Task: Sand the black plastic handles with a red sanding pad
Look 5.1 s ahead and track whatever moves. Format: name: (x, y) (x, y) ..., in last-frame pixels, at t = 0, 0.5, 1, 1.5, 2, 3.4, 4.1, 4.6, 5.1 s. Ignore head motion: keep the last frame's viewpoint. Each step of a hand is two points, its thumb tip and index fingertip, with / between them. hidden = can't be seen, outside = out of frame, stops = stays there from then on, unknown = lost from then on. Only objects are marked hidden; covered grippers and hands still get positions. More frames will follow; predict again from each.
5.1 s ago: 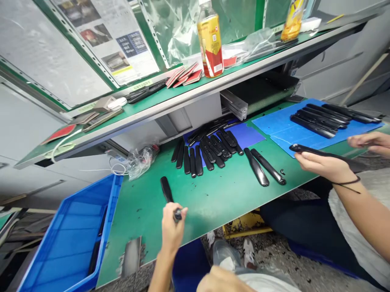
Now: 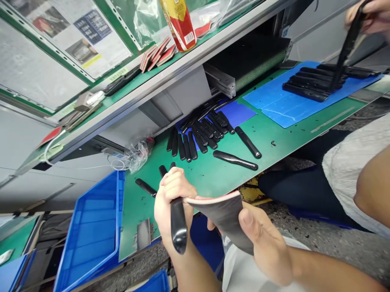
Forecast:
red sanding pad: (224, 217) (163, 236) (212, 184) (294, 203) (258, 162) (237, 181) (248, 215) (216, 247) (223, 239)
black plastic handle: (177, 213) (163, 190) (159, 183) (164, 182) stops
black plastic handle: (235, 160) (235, 160) (235, 160) (230, 166) (227, 213) (230, 203) (205, 186) (200, 194) (174, 192)
right hand: (242, 207)/(212, 228) (189, 265)/(166, 252) (222, 194)/(210, 181) (297, 208)/(281, 183) (268, 192)/(251, 178) (246, 183)/(235, 168) (235, 224)/(224, 195) (224, 272)/(208, 251) (217, 228)/(215, 216)

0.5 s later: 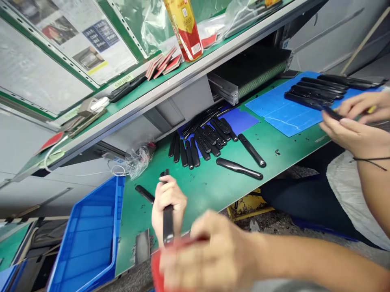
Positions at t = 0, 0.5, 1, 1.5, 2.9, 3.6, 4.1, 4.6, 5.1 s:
red sanding pad: (171, 264) (218, 197) (306, 221) (271, 179) (245, 195) (262, 237) (229, 275) (236, 265) hidden
black plastic handle: (165, 200) (159, 189) (165, 192) stops
black plastic handle: (239, 169) (239, 169) (234, 175) (237, 233) (241, 223) (214, 204) (210, 214) (182, 212) (159, 211)
right hand: outside/(174, 282) (229, 208)/(216, 193) (310, 226)/(291, 197) (282, 212)/(266, 199) (255, 197)/(243, 181) (249, 249)/(234, 214) outside/(221, 280) (227, 250)/(229, 241) unknown

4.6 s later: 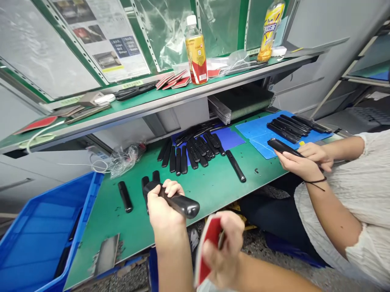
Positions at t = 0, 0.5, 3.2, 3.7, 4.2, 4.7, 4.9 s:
red sanding pad: (208, 247) hidden (223, 221) (213, 195) (204, 208) (194, 224) (209, 209)
black plastic handle: (172, 199) (149, 196) (148, 191) stops
black plastic handle: (235, 165) (235, 165) hidden (197, 242) (158, 201) (156, 209) (149, 212)
left hand: (165, 184)/(160, 188) (148, 188)/(145, 194) unknown

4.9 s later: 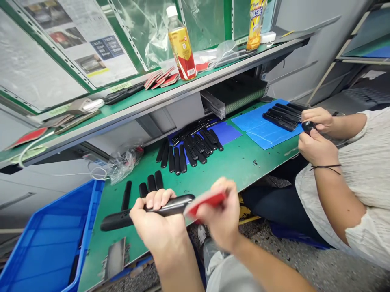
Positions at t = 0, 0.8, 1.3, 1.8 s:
red sanding pad: (206, 204) (199, 257) (202, 246) hidden
black plastic handle: (148, 213) (175, 197) (161, 195) (159, 199)
left hand: (147, 193)/(144, 204) (172, 173)/(173, 165) (159, 179)/(151, 179) (152, 183)/(143, 182)
right hand: (195, 197)/(213, 189) (192, 270)/(174, 267) (182, 235)/(169, 228) unknown

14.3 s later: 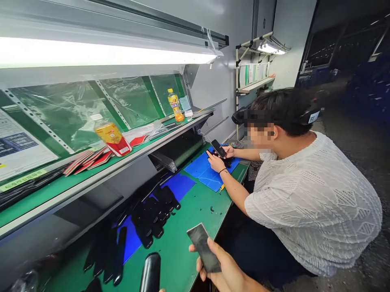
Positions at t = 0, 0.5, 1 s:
red sanding pad: (204, 247) (145, 282) outside
right hand: (208, 235)/(193, 242) outside outside

